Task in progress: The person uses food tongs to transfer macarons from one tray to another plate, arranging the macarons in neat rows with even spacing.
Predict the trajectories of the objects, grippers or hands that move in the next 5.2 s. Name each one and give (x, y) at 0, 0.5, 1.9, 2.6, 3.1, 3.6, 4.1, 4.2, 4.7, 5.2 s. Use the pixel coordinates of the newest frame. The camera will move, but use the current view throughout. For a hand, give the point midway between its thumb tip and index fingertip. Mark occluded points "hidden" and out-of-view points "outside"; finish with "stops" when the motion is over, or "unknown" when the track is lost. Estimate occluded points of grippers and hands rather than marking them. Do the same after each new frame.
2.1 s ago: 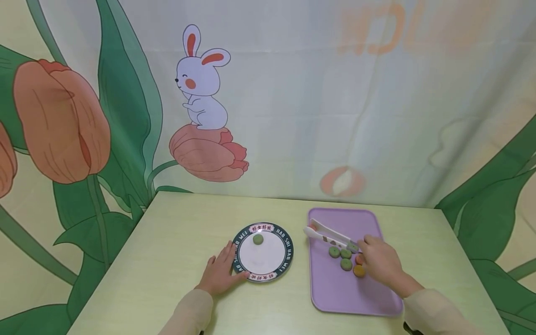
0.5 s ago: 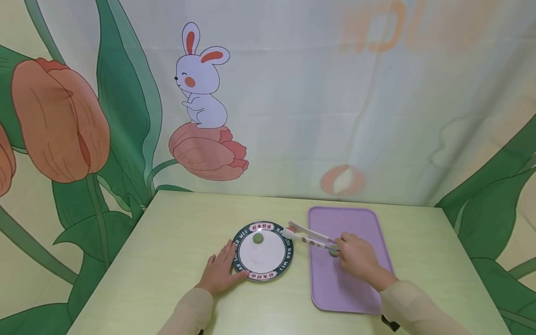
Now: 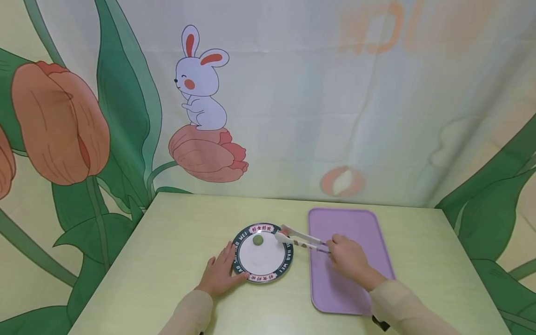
white food tongs: (303, 239) (299, 240) (289, 243) (286, 244) (288, 239) (293, 238) (301, 241) (303, 241) (309, 243) (316, 245)
pink macaron: (285, 233) (281, 233) (271, 237) (269, 239) stops
right hand: (317, 241) (313, 242) (302, 241) (301, 242) (305, 238) (310, 238) (315, 239) (317, 240) (322, 243) (330, 246)

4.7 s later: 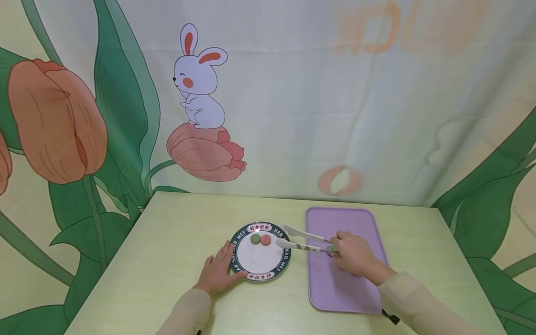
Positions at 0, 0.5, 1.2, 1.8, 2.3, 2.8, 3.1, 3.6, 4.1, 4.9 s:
white food tongs: (307, 242) (314, 244) (324, 245) (336, 248) (347, 248) (356, 247) (361, 249) (366, 253) (372, 257) (380, 262)
right hand: (320, 242) (328, 244) (336, 244) (346, 248) (357, 249) (364, 250) (369, 252) (374, 257) (380, 261) (387, 267)

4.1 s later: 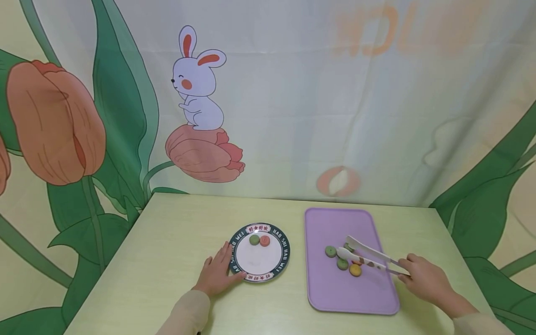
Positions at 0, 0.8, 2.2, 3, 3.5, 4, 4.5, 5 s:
white food tongs: (370, 257) (378, 263) (381, 264) (382, 261) (379, 257) (375, 254) (370, 251) (362, 247)
pink macaron: (357, 261) (357, 261) (357, 255) (358, 249) (355, 245) (350, 242) (346, 239) (339, 236)
right hand: (378, 262) (385, 267) (388, 269) (389, 266) (387, 263) (383, 259) (378, 256) (372, 251)

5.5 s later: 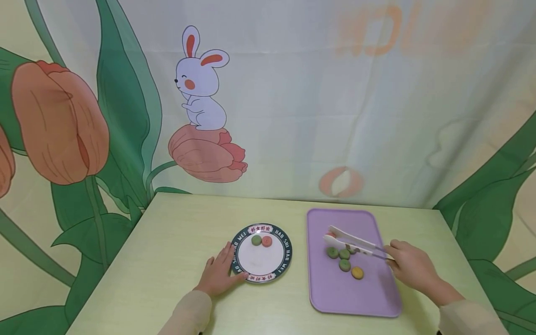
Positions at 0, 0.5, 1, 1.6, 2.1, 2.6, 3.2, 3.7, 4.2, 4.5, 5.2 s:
white food tongs: (356, 245) (347, 242) (340, 241) (329, 239) (322, 239) (315, 241) (308, 243) (304, 243) (301, 243) stops
pink macaron: (332, 234) (324, 232) (317, 232) (306, 231) (300, 232) (293, 234) (288, 237) (284, 239) (282, 239) (280, 239) (277, 240)
right hand: (367, 248) (357, 245) (350, 243) (341, 241) (335, 242) (327, 243) (323, 244) (318, 243) (315, 241) (314, 240) (311, 239)

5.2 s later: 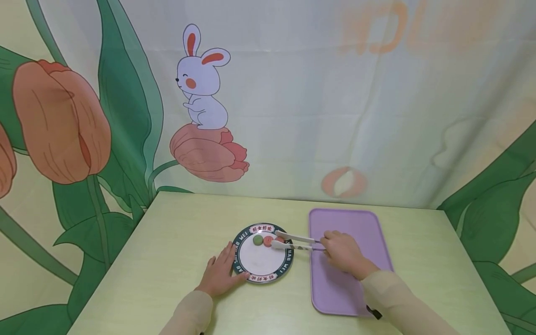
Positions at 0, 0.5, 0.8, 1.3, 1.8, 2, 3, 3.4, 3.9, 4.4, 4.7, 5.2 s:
white food tongs: (298, 243) (296, 244) (298, 244) (299, 242) (305, 242) (308, 242) (322, 245) (327, 249) (333, 251) (339, 254) (345, 257) (350, 260)
right hand: (313, 239) (312, 239) (313, 239) (314, 239) (319, 241) (322, 241) (337, 246) (339, 245) (345, 248) (352, 252) (356, 255) (360, 259)

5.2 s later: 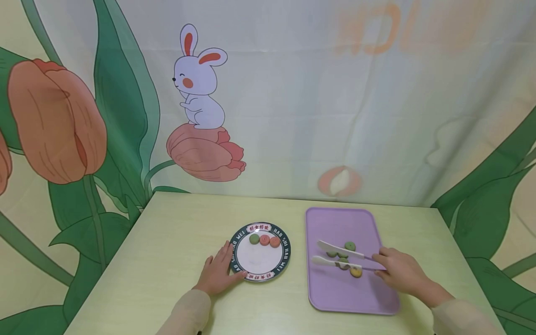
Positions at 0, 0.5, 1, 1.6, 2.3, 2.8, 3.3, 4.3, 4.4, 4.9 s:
white food tongs: (346, 258) (353, 261) (361, 263) (370, 267) (378, 274) (382, 276) (382, 277) (383, 272) (383, 272) (380, 266)
yellow macaron: (356, 272) (356, 272) (356, 272) (356, 272) (356, 272) (356, 272) (356, 269) (357, 264) (357, 263) (353, 258)
right hand: (356, 256) (362, 259) (368, 262) (377, 266) (384, 274) (388, 277) (389, 278) (390, 273) (390, 273) (387, 268)

